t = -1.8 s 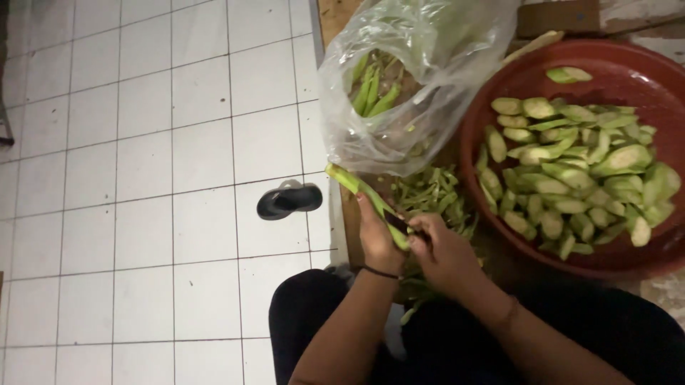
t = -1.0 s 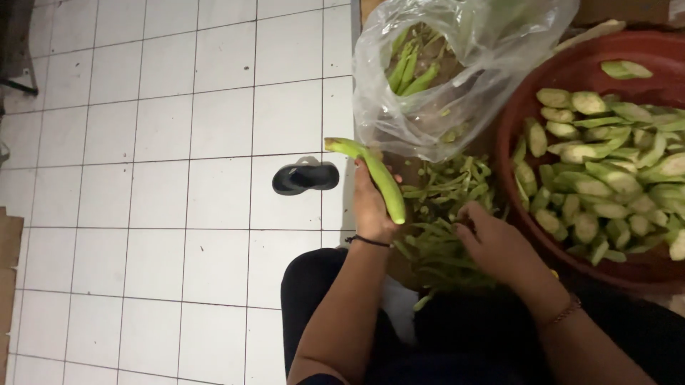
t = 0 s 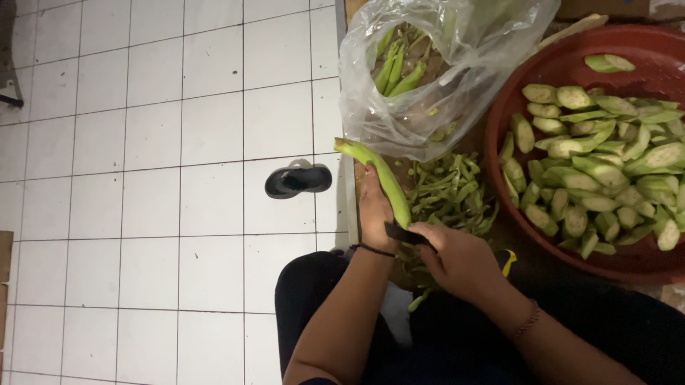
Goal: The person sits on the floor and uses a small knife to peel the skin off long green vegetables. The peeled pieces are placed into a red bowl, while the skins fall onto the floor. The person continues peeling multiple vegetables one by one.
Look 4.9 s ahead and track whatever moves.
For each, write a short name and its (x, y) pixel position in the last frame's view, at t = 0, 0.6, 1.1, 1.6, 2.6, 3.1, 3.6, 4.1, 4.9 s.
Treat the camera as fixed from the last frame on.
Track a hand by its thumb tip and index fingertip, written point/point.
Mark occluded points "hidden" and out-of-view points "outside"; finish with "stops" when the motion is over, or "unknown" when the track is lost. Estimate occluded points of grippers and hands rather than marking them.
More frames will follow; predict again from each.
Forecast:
long green vegetable: (384, 174) (396, 177) (404, 180) (408, 183) (417, 195) (415, 201) (415, 203) (418, 219) (405, 222)
small black knife: (410, 236) (417, 235) (422, 230) (425, 226) (430, 216) (427, 224) (430, 218) (435, 214) (427, 211)
left hand: (366, 170)/(392, 174) (377, 168)/(404, 173) (387, 172)/(410, 174) (391, 173)/(413, 173) (402, 179)/(418, 178) (399, 174)/(416, 181) (401, 177)/(417, 179) (412, 184)/(425, 189) (413, 211)/(412, 199)
right hand: (420, 250)/(412, 229) (422, 247)/(418, 228) (428, 243)/(422, 224) (430, 239)/(427, 214) (436, 230)/(433, 203) (431, 236)/(427, 210) (437, 232)/(430, 208) (436, 223)/(435, 204) (427, 223)/(426, 198)

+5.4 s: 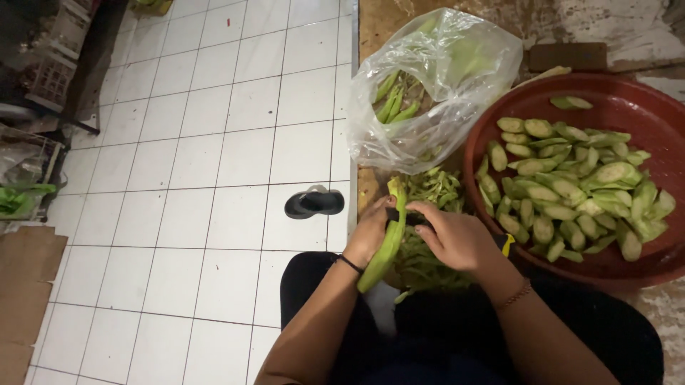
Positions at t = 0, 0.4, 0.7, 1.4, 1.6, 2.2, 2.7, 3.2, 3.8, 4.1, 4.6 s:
long green vegetable: (393, 237) (392, 243) (391, 245) (388, 255) (388, 256) (355, 222) (374, 197) (388, 196) stops
small black knife: (413, 218) (416, 216) (416, 215) (425, 216) (425, 214) (413, 228) (403, 239) (403, 234) (403, 238) (402, 234) (409, 237)
left hand: (395, 211)/(393, 198) (404, 236)/(406, 216) (401, 234)/(406, 216) (388, 236)/(407, 225) (400, 227)/(407, 225) (343, 186)/(361, 194) (352, 159)/(370, 164) (363, 164)/(384, 172) (361, 172)/(383, 170) (366, 169)/(385, 166) (372, 170)/(393, 173)
right hand: (418, 230)/(412, 208) (415, 225)/(415, 209) (417, 225)/(416, 206) (420, 225)/(417, 198) (423, 220)/(419, 201) (442, 221)/(430, 184) (411, 249)/(405, 224) (409, 245)/(404, 222) (409, 248)/(406, 229) (409, 246)/(409, 228) (411, 248)/(411, 226)

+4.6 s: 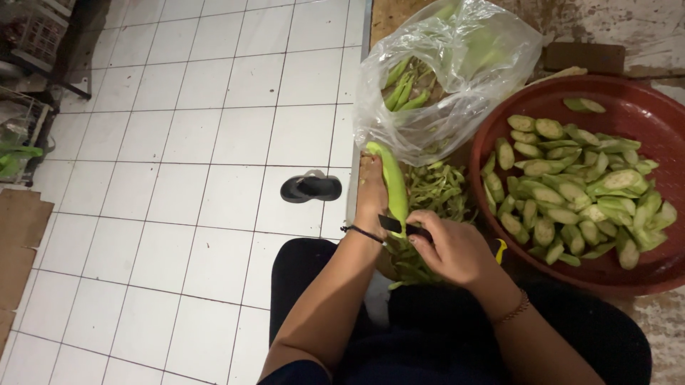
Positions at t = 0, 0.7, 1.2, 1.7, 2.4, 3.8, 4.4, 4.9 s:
long green vegetable: (394, 184) (395, 188) (397, 190) (397, 192) (400, 194) (414, 213) stops
small black knife: (409, 229) (410, 225) (413, 224) (415, 221) (417, 220) (429, 203) stops
left hand: (375, 159)/(395, 163) (378, 161)/(398, 170) (379, 163)/(399, 165) (381, 165)/(399, 168) (386, 170)/(405, 169) (400, 186)/(417, 196) (395, 186)/(399, 171) (397, 187)/(403, 170)
right hand: (410, 240)/(411, 219) (414, 237)/(413, 215) (415, 235)/(413, 212) (418, 232)/(414, 207) (422, 230)/(417, 203) (430, 213)/(428, 191) (425, 216)/(421, 190) (430, 215)/(427, 184)

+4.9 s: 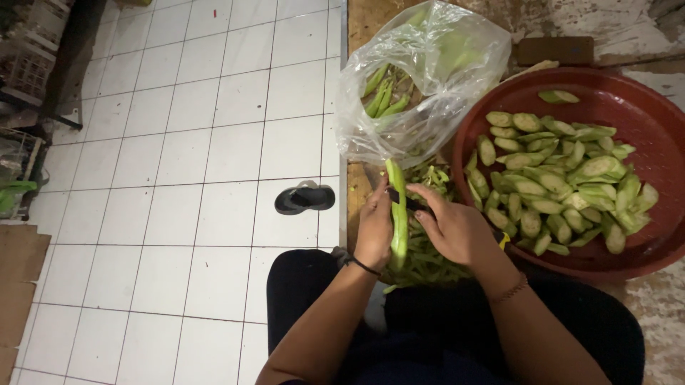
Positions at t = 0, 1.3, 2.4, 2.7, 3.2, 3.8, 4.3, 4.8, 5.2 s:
long green vegetable: (399, 215) (410, 228) (362, 199) (369, 191) (377, 193) (386, 196) (390, 198) (392, 200) (395, 202)
small black knife: (413, 204) (422, 189) (418, 219) (394, 237) (392, 236) (398, 238) (401, 235) (404, 229) (406, 225)
left hand: (385, 191)/(390, 174) (406, 213)/(413, 193) (348, 171)/(364, 173) (354, 163)/(371, 164) (363, 168)/(378, 166) (377, 168)/(386, 160) (379, 171)/(392, 164) (379, 171)/(393, 159) (381, 173)/(399, 163)
right hand: (418, 216)/(413, 186) (433, 202)/(426, 170) (432, 230)/(417, 209) (400, 250)/(392, 223) (399, 246)/(394, 226) (402, 249)/(398, 229) (405, 245)/(400, 225) (408, 240)/(401, 214) (410, 237)/(404, 212)

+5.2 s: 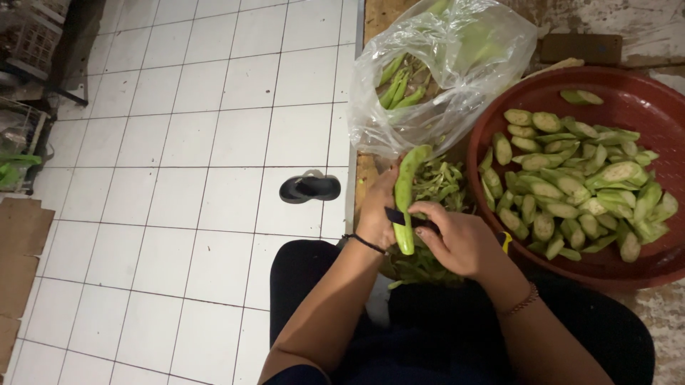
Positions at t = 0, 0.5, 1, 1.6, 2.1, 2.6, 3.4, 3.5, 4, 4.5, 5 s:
long green vegetable: (404, 197) (406, 197) (413, 203) (415, 206) (416, 209) (422, 213) (421, 217) (420, 216) (421, 219) (427, 226) (422, 225)
small black knife: (415, 221) (418, 216) (423, 209) (428, 203) (430, 199) (435, 192) (431, 195) (431, 194) (432, 193) (439, 183) (461, 206)
left hand: (392, 166)/(410, 157) (394, 169)/(410, 156) (401, 169)/(417, 163) (405, 178)/(419, 165) (406, 183)/(420, 170) (413, 187)/(423, 170) (407, 183)/(418, 178) (406, 183)/(418, 179) (409, 190)/(419, 180) (414, 194)/(428, 189) (413, 196)/(429, 192)
right hand: (418, 234)/(414, 208) (421, 227)/(415, 201) (425, 222)/(420, 196) (428, 214)/(426, 189) (430, 211)/(430, 183) (436, 204)/(437, 178) (430, 209)/(431, 183) (430, 208)/(431, 183) (434, 205)/(446, 163) (441, 195)/(450, 162) (468, 182)/(468, 164)

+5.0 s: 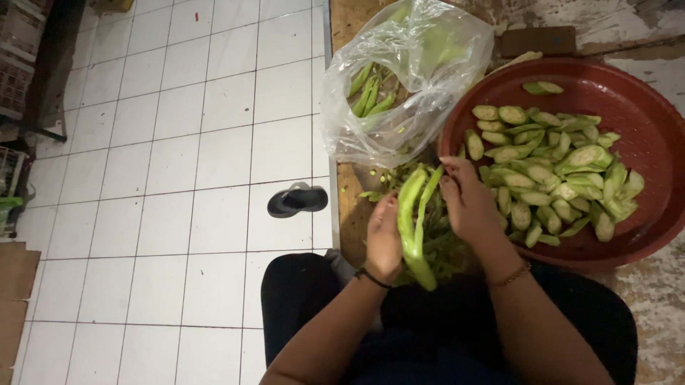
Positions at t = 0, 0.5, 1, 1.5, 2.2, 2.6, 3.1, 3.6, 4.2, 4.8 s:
long green vegetable: (407, 227) (340, 198) (347, 187) (360, 187) (363, 182) (372, 181) (378, 186) (381, 187) stops
small black knife: (440, 204) (465, 227) (392, 242) (388, 247) (384, 247) (387, 242) (391, 239) (394, 231) (397, 224) (399, 216)
left hand: (394, 199)/(410, 193) (320, 172)/(341, 172) (333, 165)/(348, 164) (348, 164)/(361, 166) (352, 167)/(367, 166) (364, 161)/(374, 159) (370, 167)/(382, 162) (372, 168)/(386, 166) stops
right hand: (446, 180)/(444, 162) (463, 191)/(443, 183) (403, 251)/(389, 224) (396, 258)/(382, 235) (393, 256)/(380, 236) (394, 252)/(386, 231) (397, 250)/(390, 230) (400, 244)/(394, 221) (403, 236)/(393, 208) (406, 230)/(396, 201)

